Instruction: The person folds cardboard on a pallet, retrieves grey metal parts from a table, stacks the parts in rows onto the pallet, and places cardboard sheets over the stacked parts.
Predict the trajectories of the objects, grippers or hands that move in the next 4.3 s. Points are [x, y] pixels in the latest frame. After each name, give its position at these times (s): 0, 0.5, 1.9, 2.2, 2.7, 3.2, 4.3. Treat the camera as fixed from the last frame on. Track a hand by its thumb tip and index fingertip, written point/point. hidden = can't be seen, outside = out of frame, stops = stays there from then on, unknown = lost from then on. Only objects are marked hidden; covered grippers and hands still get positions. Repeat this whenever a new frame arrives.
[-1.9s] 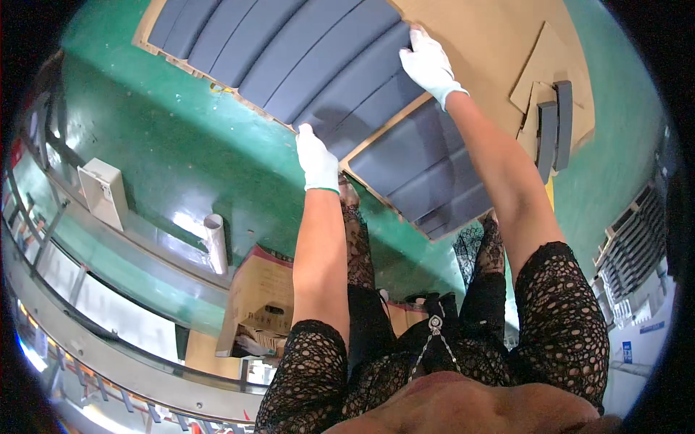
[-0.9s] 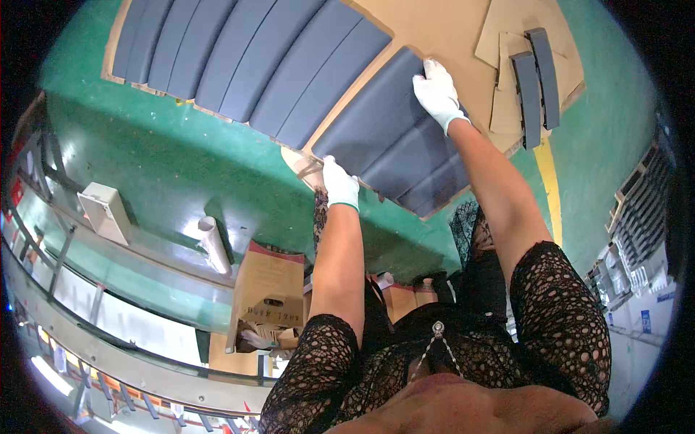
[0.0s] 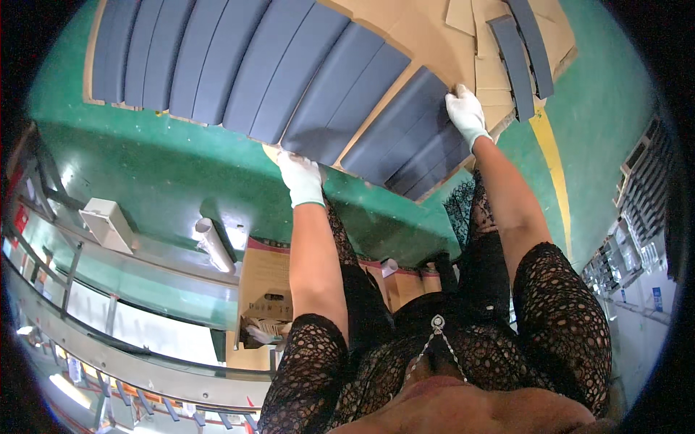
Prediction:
pair of grey metal panels: [396, 128] [395, 124] [382, 125] stops
pair of grey metal panels: [432, 165] [432, 165] [431, 151] [430, 149] [427, 148] [428, 146] [414, 148]
long grey metal panel: [534, 43] [534, 43] [534, 43] [534, 43] [534, 43] [534, 43] [511, 26]
left hand: [292, 150]/[303, 143] [344, 161]/[354, 159] [374, 177]/[388, 172] [373, 182]/[384, 180] [382, 191]/[390, 193] [381, 185]/[391, 185] [506, 75]/[491, 72]
right hand: [451, 93]/[456, 85] [438, 96]/[447, 84] [471, 116]/[476, 113] [467, 118]/[473, 114] [471, 118]/[476, 106] [466, 118]/[471, 104] [521, 67]/[535, 50]

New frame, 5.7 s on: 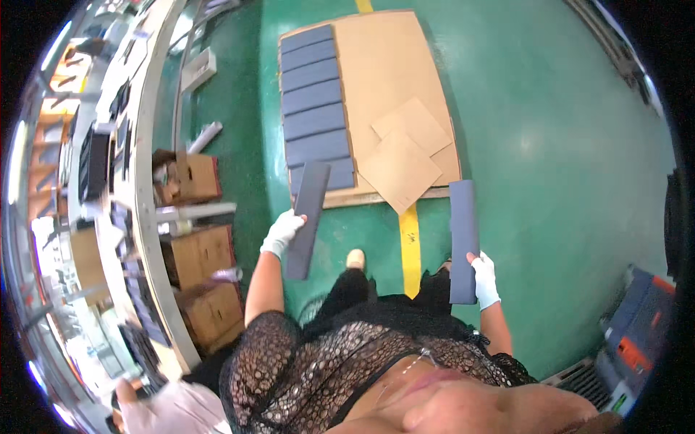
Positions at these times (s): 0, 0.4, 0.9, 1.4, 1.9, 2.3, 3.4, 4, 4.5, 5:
long grey metal panel: [307, 219] [370, 298] [442, 216] [465, 136] [443, 75] [405, 59] [380, 48] [377, 47] [377, 41] [383, 42]
long grey metal panel: [464, 241] [557, 222] [579, 108] [560, 44] outside [412, 8] [377, 33] stops
left hand: [305, 218]/[299, 214] [371, 300]/[362, 300] [442, 223]/[433, 225] [462, 137]/[446, 134] [444, 73]/[437, 73] [409, 51]/[408, 55] [380, 46]/[378, 47] [385, 46]/[371, 55] [383, 44]/[377, 50] [382, 24]/[382, 27]
right hand: [471, 256]/[467, 253] [562, 228]/[557, 224] [582, 113]/[578, 116] [564, 48]/[564, 55] outside/[465, 3] [421, 9]/[429, 15] [381, 33]/[379, 34] [382, 30]/[380, 31] [353, 10]/[354, 10] [305, 39]/[306, 42]

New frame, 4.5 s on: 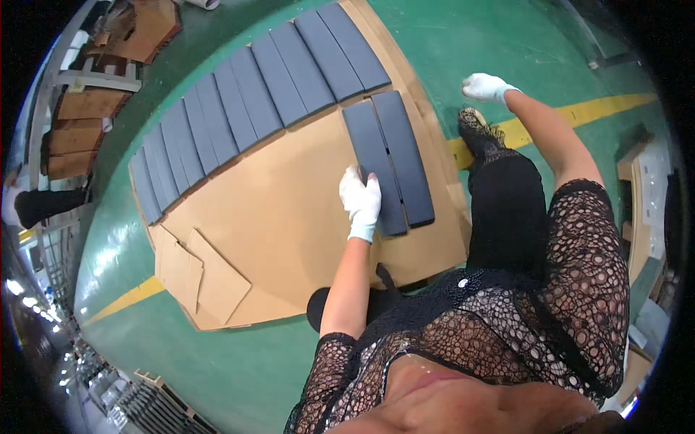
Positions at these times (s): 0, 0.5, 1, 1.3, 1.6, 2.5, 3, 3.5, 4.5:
large brown cardboard sheet: [271, 184] [271, 184] [261, 206] [254, 206] [254, 201] [254, 183] [257, 175] [267, 161] [257, 171]
left hand: [371, 178]/[356, 170] [424, 165]/[421, 165] [417, 144]/[406, 145] [407, 113]/[397, 120] [403, 107]/[401, 115] [411, 107]/[404, 111] [408, 107]/[404, 111] [415, 103]/[408, 105] [353, 202]/[351, 203]
right hand: [459, 91]/[464, 92] [363, 25]/[365, 29] [347, 21]/[349, 30] [341, 13]/[346, 20] [349, 15]/[354, 24] [356, 19]/[364, 25] [354, 17]/[362, 26] [356, 14]/[363, 23] [380, 56]/[388, 63]

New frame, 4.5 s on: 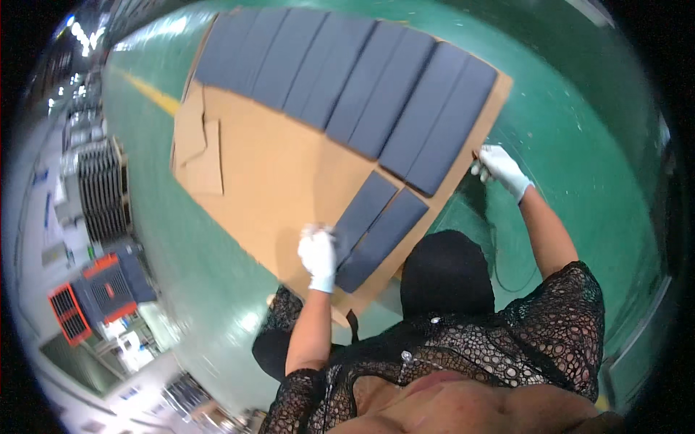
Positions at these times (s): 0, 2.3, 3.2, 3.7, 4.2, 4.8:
large brown cardboard sheet: [285, 146] [250, 128] [238, 114] [234, 113] [230, 111] [227, 112]
left hand: [321, 231]/[322, 227] [259, 236]/[266, 239] [248, 247]/[253, 243] [248, 249]/[254, 245] [244, 258]/[245, 253] [244, 260]/[243, 255]
right hand: [475, 146]/[475, 156] [454, 99]/[458, 106] [470, 52]/[479, 43] [477, 57]/[482, 45] [475, 41]/[477, 45] [477, 38]/[480, 42]

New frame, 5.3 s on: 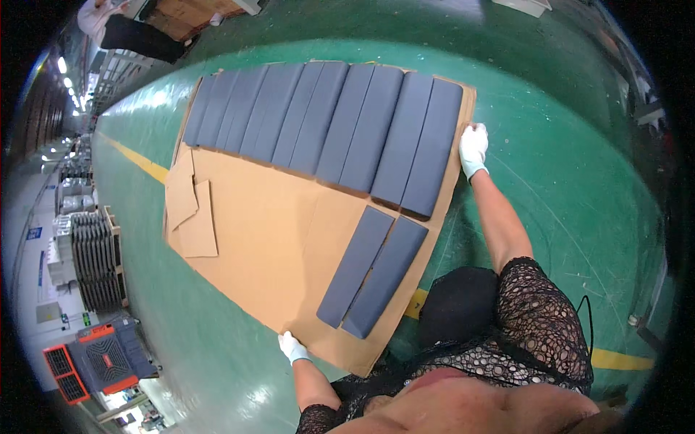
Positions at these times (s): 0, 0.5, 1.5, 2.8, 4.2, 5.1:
long grey metal panel: [355, 267] [355, 267] [359, 267] [360, 259] [339, 265] [350, 256]
long grey metal panel: [386, 278] [386, 278] [388, 280] [385, 280] [368, 246] [363, 231]
large brown cardboard sheet: [282, 199] [276, 207] stops
left hand: [287, 332]/[283, 326] [288, 328]/[286, 324] [368, 288]/[347, 266] [365, 268]/[346, 253] [350, 262]/[347, 263] [356, 261]/[340, 255]
right hand: [468, 125]/[469, 127] [447, 128]/[459, 114] [433, 208]/[428, 186] [411, 246]/[416, 251] [351, 257]/[332, 242] [436, 243]/[425, 224]

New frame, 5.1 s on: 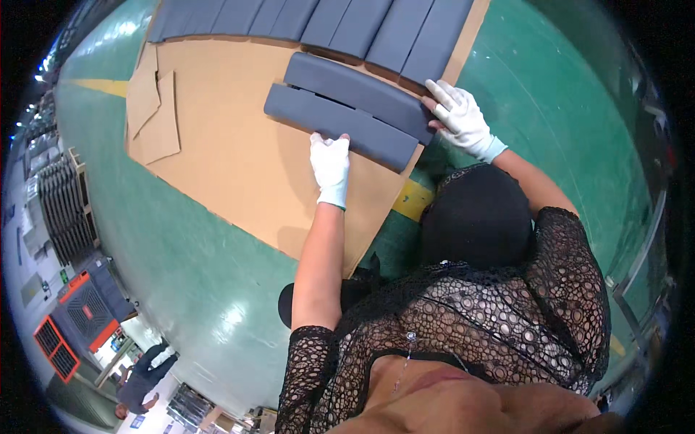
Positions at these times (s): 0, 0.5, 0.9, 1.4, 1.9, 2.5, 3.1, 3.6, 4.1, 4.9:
long grey metal panel: [341, 125] [340, 124] [340, 127] [333, 137] [335, 135] [343, 121] [341, 116] [338, 116] [338, 109] [341, 107]
long grey metal panel: [362, 91] [362, 90] [358, 90] [361, 89] [351, 83] [353, 79] [350, 77] [347, 76] [348, 76] [352, 74]
left hand: [344, 135]/[325, 131] [343, 129]/[297, 114] [345, 109]/[318, 88] [350, 134]/[318, 110] [354, 151]/[305, 128] [371, 150]/[317, 116] [407, 161]/[372, 114] [412, 157]/[382, 115] [397, 154]/[375, 114] [391, 138]/[339, 111]
right hand: [436, 123]/[427, 99] [441, 128]/[432, 103] [426, 146]/[425, 107] [430, 130]/[430, 94] [425, 127]/[415, 88] [433, 124]/[437, 97] [420, 121]/[416, 92] [420, 119]/[416, 90] [429, 115]/[424, 91] [435, 112]/[431, 90]

